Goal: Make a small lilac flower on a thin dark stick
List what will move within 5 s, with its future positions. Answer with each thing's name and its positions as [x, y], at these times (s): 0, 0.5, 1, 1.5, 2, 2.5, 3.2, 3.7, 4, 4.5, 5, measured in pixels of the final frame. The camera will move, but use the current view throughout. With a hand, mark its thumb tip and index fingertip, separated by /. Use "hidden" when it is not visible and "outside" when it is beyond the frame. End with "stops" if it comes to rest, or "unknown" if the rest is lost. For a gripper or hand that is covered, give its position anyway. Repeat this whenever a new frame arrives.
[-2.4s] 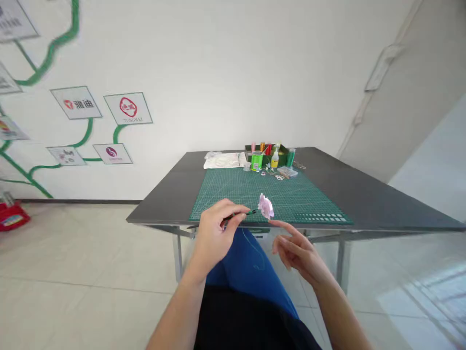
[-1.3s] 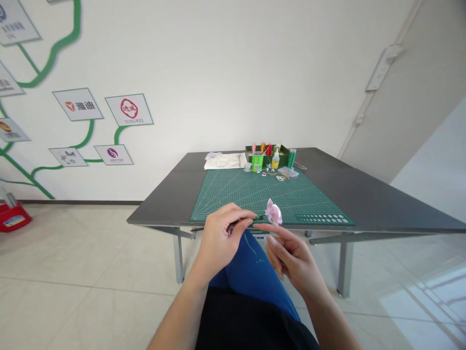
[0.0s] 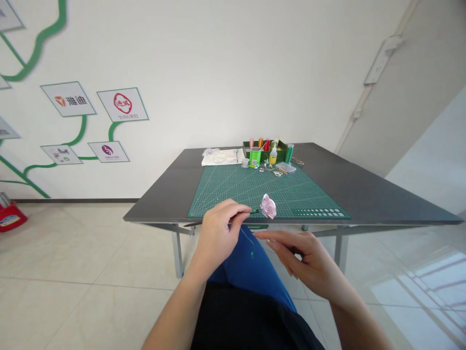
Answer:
lilac flower on a thin dark stick with green thread: [267, 207] [265, 211] [268, 223] [276, 231] [276, 229] [272, 218] [268, 210] [264, 206] [258, 204] [263, 196] [253, 186]
left hand: [246, 212]/[253, 214] [246, 214]/[252, 217] [248, 221]/[256, 225] [253, 226]/[260, 232] [254, 225]/[261, 230] [250, 218]/[255, 216] [246, 213]/[256, 215] [243, 212]/[251, 213] [237, 211]/[244, 212] [239, 204]/[247, 206] [236, 197]/[241, 195]
right hand: [269, 240]/[251, 237] [279, 251]/[263, 241] [290, 225]/[266, 208] [277, 205]/[256, 194] [269, 204]/[253, 197] [264, 225]/[255, 226] [266, 245]/[249, 236] [283, 234]/[274, 213] [310, 213]/[300, 180] [322, 226]/[308, 197] [287, 229]/[281, 217]

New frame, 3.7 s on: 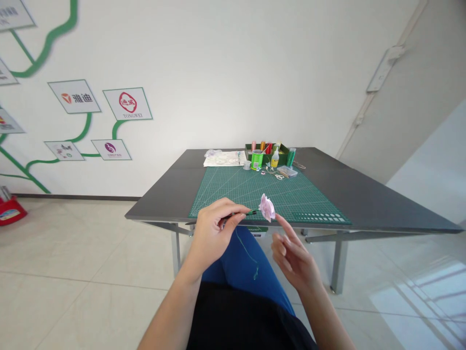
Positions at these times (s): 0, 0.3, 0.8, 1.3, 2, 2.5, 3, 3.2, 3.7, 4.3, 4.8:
lilac flower on a thin dark stick with green thread: [265, 208] [259, 207] [264, 198] [255, 189] [263, 199] [264, 201] [264, 201] [263, 199] [265, 201] [269, 200] [269, 201]
left hand: [244, 213]/[252, 214] [238, 212]/[245, 214] [241, 206]/[248, 207] [237, 198]/[242, 197] [245, 205]/[252, 206] [245, 206]/[252, 207] [245, 205]/[252, 206] [245, 205]/[252, 206] [246, 205]/[253, 207] stops
right hand: [283, 236]/[274, 216] [310, 216]/[301, 184] [321, 230]/[308, 201] [286, 232]/[280, 220] [256, 221]/[247, 208] [255, 226]/[247, 209] [256, 226]/[248, 209] [255, 225]/[246, 209] [256, 226]/[247, 209] [259, 227]/[247, 214] [262, 229]/[249, 213]

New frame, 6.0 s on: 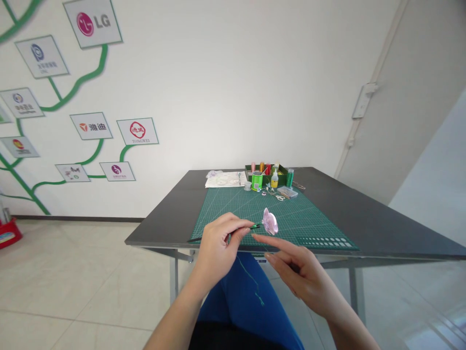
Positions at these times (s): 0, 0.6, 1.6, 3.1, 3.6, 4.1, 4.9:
lilac flower on a thin dark stick with green thread: [268, 223] [270, 223] [272, 235] [268, 225] [257, 223] [267, 230] [272, 235]
left hand: [248, 226]/[256, 229] [249, 226]/[258, 229] [250, 235]/[259, 239] [248, 228]/[256, 231] [240, 232]/[247, 233] [248, 237]/[256, 238] [252, 242]/[261, 242]
right hand: [267, 252]/[251, 237] [269, 254]/[253, 245] [298, 264]/[275, 254] [273, 263]/[255, 255] [289, 253]/[280, 247] [282, 253]/[275, 245] [266, 260]/[254, 246]

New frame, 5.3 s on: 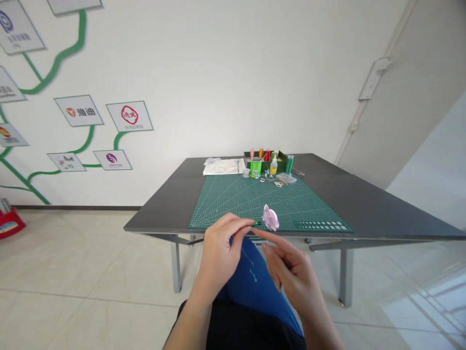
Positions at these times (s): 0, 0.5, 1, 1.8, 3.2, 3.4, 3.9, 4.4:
lilac flower on a thin dark stick with green thread: [269, 219] [267, 218] [268, 224] [281, 241] [268, 219] [272, 221] [277, 221] [281, 217]
left hand: [248, 225]/[257, 224] [247, 224]/[255, 224] [249, 226]/[256, 229] [258, 237]/[267, 243] [246, 226]/[255, 227] [250, 227]/[259, 228] [254, 229]/[266, 227] [258, 226]/[264, 226]
right hand: [264, 244]/[252, 230] [271, 252]/[254, 244] [290, 261]/[270, 252] [283, 220]/[268, 209] [285, 229]/[278, 224] [287, 229]/[283, 220] [261, 234]/[259, 246] [264, 225]/[267, 246]

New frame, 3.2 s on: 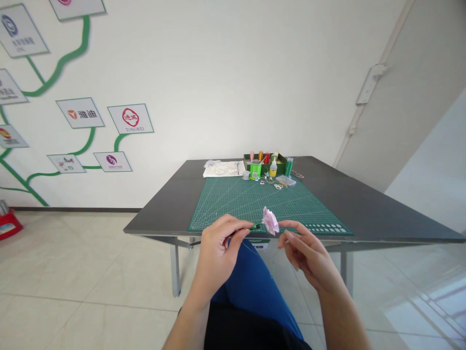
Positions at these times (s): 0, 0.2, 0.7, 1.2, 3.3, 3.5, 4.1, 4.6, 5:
lilac flower on a thin dark stick with green thread: [268, 222] [272, 224] [277, 224] [282, 220] [267, 136] [262, 131] [252, 140] [254, 140] [257, 143]
left hand: [246, 228]/[256, 230] [250, 229]/[259, 231] [254, 231]/[266, 230] [258, 229]/[264, 229] unknown
right hand: [286, 231]/[279, 226] [287, 232]/[283, 223] [262, 236]/[260, 248] [264, 227]/[268, 248] [258, 142]/[254, 143] [254, 137]/[250, 139] [246, 146]/[243, 150] [250, 152]/[245, 154] [253, 152]/[247, 154]

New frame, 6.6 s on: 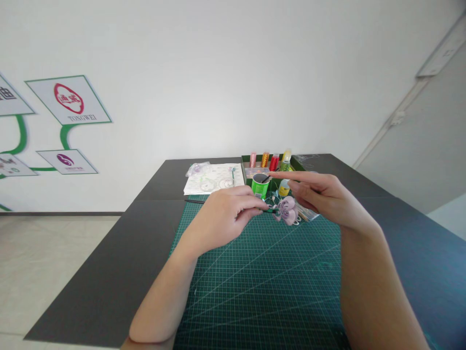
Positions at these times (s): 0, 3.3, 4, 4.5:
lilac flower on a thin dark stick with green thread: [285, 210] [280, 196] [276, 198] [284, 208]
left hand: [261, 209]/[271, 212] [267, 195]/[265, 213] [252, 199]/[264, 200] [260, 207]/[269, 210]

